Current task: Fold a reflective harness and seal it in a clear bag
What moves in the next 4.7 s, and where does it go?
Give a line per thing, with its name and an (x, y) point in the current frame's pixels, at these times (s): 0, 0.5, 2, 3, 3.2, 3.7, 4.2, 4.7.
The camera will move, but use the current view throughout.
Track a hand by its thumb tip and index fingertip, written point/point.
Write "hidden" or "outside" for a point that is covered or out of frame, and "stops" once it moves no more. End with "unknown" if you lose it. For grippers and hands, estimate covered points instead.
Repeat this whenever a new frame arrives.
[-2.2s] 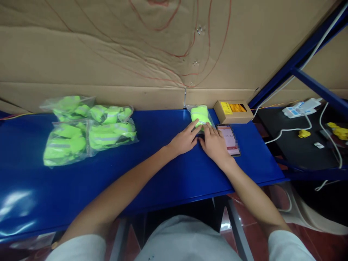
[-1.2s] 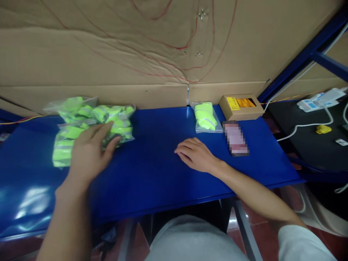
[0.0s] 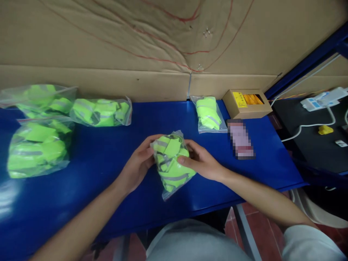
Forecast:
clear zip bag with red seal: (172, 164) (180, 159) (167, 139) (171, 135) (172, 135) (173, 135) (174, 134) (172, 139)
neon green reflective harness: (172, 163) (176, 162) (161, 143) (158, 139) (159, 138) (159, 138) (159, 138) (158, 145)
left hand: (155, 148)/(165, 139) (167, 154)/(168, 139) (137, 130)/(138, 126) (135, 131)/(134, 126) (135, 132)/(134, 126) (135, 132)/(134, 126) (135, 132)/(134, 126) (134, 141)/(131, 137)
right hand: (176, 162)/(174, 145) (177, 159)/(174, 140) (186, 141)/(185, 142) (184, 146)/(187, 147) (183, 146)/(187, 148) (183, 147)/(187, 148) (183, 147)/(187, 148) (185, 147)/(190, 148)

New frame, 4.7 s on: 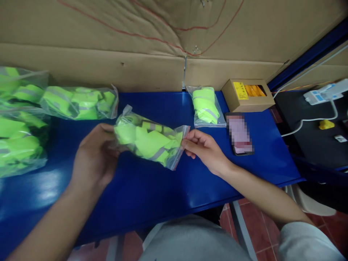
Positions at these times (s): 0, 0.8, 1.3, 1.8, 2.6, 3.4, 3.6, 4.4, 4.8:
clear zip bag with red seal: (150, 140) (158, 160) (158, 161) (157, 156) (166, 158) (148, 149) (149, 148) (162, 138) (158, 135)
neon green reflective harness: (148, 141) (156, 157) (156, 158) (156, 154) (164, 157) (148, 149) (149, 148) (160, 137) (155, 134)
left hand: (120, 137)/(116, 132) (129, 131)/(131, 134) (129, 131)/(129, 139) (130, 132)/(126, 139) (141, 138)/(137, 140) (127, 128)/(115, 128) (127, 125)/(119, 125) (135, 136)/(128, 119) (179, 161)/(171, 159)
right hand: (178, 144)/(185, 145) (188, 149)/(196, 154) (190, 142)/(194, 153) (189, 133)/(194, 149) (192, 125)/(193, 140) (181, 144)/(181, 138) (180, 145)/(183, 142) (183, 142)/(185, 143) (174, 152)/(178, 153)

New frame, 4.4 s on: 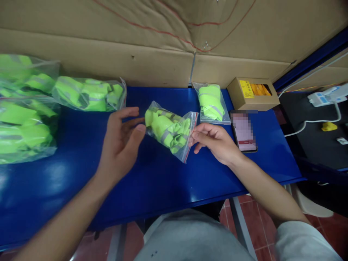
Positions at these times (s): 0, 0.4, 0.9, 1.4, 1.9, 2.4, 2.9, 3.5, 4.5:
clear zip bag with red seal: (171, 130) (169, 129) (173, 123) (173, 125) (172, 125) (163, 136) (176, 145) (168, 148) (165, 128)
neon green reflective harness: (169, 130) (163, 126) (168, 121) (170, 119) (170, 119) (163, 133) (177, 145) (181, 142) (169, 128)
left hand: (144, 128)/(137, 111) (185, 154)/(177, 152) (177, 149)/(175, 152) (157, 142)/(160, 144) (170, 144)/(169, 148) (177, 157)/(182, 155) (159, 136)/(155, 138) (152, 139)/(141, 144) (136, 112)/(139, 104)
right hand: (191, 135)/(192, 137) (182, 145)/(185, 147) (182, 148)/(183, 150) (196, 141)/(203, 147) (195, 138)/(188, 132) (182, 145)/(185, 141) (196, 144)/(201, 142) (207, 132)/(211, 130) (196, 139)/(194, 138)

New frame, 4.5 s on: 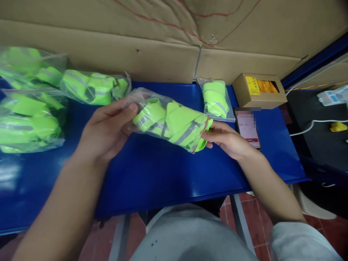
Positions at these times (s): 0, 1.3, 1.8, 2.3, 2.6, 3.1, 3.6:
clear zip bag with red seal: (170, 122) hidden hidden (46, 109) stops
neon green reflective harness: (173, 123) (185, 133) (179, 143) (175, 145) (182, 140) (182, 123) (172, 146)
right hand: (199, 135)/(198, 134) (210, 142)/(207, 134) (194, 148)/(196, 110) (192, 149)/(183, 144) (198, 137)/(193, 134) (211, 128)/(211, 124) (198, 142)/(199, 132)

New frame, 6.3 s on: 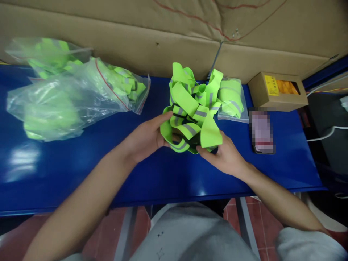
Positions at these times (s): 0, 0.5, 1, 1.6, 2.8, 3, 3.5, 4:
neon green reflective harness: (191, 111) (193, 109) (188, 113) (189, 114) (173, 115) (191, 121) (188, 117) (189, 116)
left hand: (174, 112)/(182, 119) (202, 161)/(211, 144) (191, 153)/(198, 144) (190, 149)/(193, 142) unknown
right hand: (198, 147)/(198, 133) (199, 155)/(196, 140) (198, 156)/(199, 149) (197, 152)/(199, 148) (270, 97)/(255, 112) (221, 128)/(219, 134) (204, 149)/(201, 145) (202, 147)/(210, 147)

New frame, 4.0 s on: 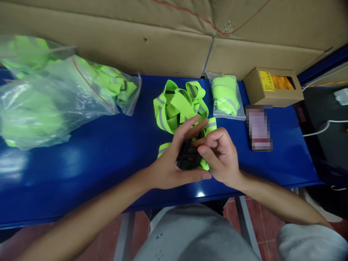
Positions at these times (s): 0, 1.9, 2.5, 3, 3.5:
neon green reflective harness: (182, 116) (128, 120) (153, 123) (153, 130) (126, 145)
right hand: (196, 149)/(206, 147) (240, 122)/(248, 107) (260, 114)/(270, 99) (219, 125)/(233, 96) (210, 142)/(204, 139)

